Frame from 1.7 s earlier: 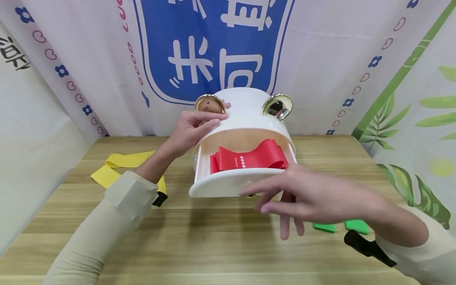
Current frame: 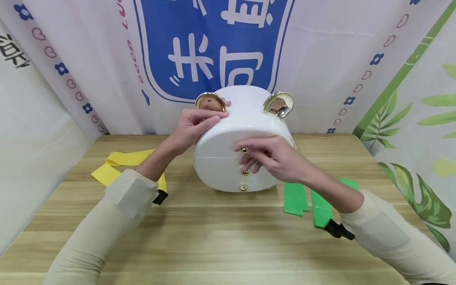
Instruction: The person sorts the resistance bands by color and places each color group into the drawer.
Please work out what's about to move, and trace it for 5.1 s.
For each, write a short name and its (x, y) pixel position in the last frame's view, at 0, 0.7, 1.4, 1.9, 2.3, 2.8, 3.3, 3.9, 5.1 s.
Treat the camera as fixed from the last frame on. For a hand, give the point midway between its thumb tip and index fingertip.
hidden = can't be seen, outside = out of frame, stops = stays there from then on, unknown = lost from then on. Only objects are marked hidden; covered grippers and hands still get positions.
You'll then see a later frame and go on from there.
white middle drawer with gold knob: (239, 169) (244, 168) (244, 183) stops
green resistance band: (295, 199) (295, 199) (295, 199) (295, 199) (295, 199) (295, 199) (295, 199) (299, 202) (307, 163)
right hand: (234, 153) (234, 175) (234, 202) (237, 211) (291, 171) (308, 155) (292, 166) (288, 171) (302, 146)

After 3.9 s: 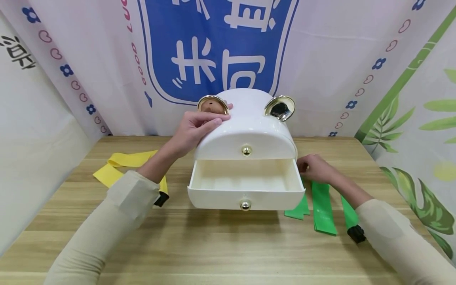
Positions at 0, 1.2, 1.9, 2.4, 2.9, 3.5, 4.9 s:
green resistance band: (301, 204) (308, 165) (308, 152) (310, 149) (317, 136) (300, 135) (241, 177)
right hand: (289, 174) (303, 149) (314, 134) (315, 129) (328, 116) (314, 110) (243, 169)

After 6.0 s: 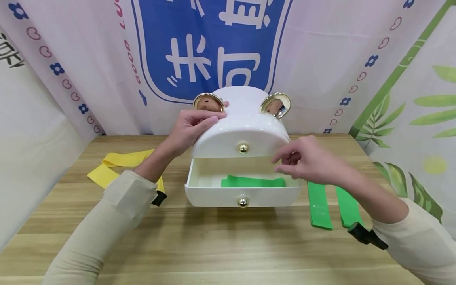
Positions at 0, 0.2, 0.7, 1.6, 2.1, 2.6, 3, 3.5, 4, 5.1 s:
green resistance band: (319, 204) (319, 204) (319, 204) (319, 203) (313, 185) (308, 158) (314, 150) (315, 137) (282, 133) (222, 150)
right hand: (269, 170) (281, 159) (304, 154) (303, 179) (305, 165) (308, 144) (312, 122) (319, 106) (289, 104) (219, 138)

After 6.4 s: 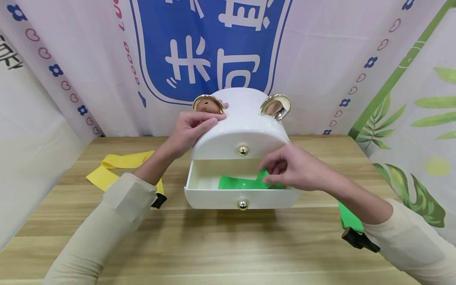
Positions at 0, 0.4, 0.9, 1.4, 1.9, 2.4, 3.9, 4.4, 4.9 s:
green resistance band: (349, 217) (349, 217) (349, 217) (349, 217) (349, 217) (347, 204) (308, 179) (321, 148) (305, 142)
right hand: (256, 179) (260, 179) (285, 161) (317, 155) (332, 173) (337, 185) (307, 165) (330, 132) (315, 115)

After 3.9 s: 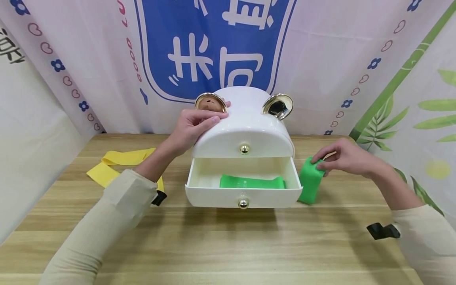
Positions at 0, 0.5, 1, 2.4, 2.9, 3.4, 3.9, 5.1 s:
white middle drawer with gold knob: (244, 189) (244, 189) (244, 189) (244, 189) (244, 189) (244, 189) (244, 189) (242, 171)
green resistance band: (311, 180) (327, 148) (312, 142) (228, 173) (242, 180) (252, 182) stops
right hand: (308, 165) (332, 133) (318, 115) (226, 163) (250, 175) (262, 177) (262, 187) (232, 181)

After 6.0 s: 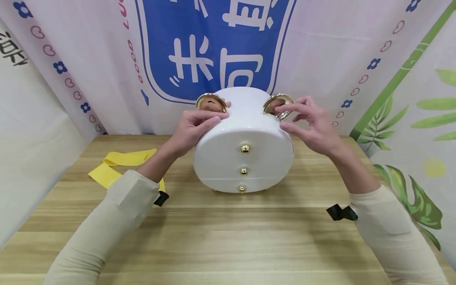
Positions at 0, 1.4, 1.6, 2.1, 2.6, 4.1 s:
white bottom drawer with gold knob: (242, 186) (242, 186) (242, 186) (245, 185) (245, 186) (248, 207)
left hand: (216, 118) (227, 179) (238, 189) (240, 192) (240, 194) (248, 238)

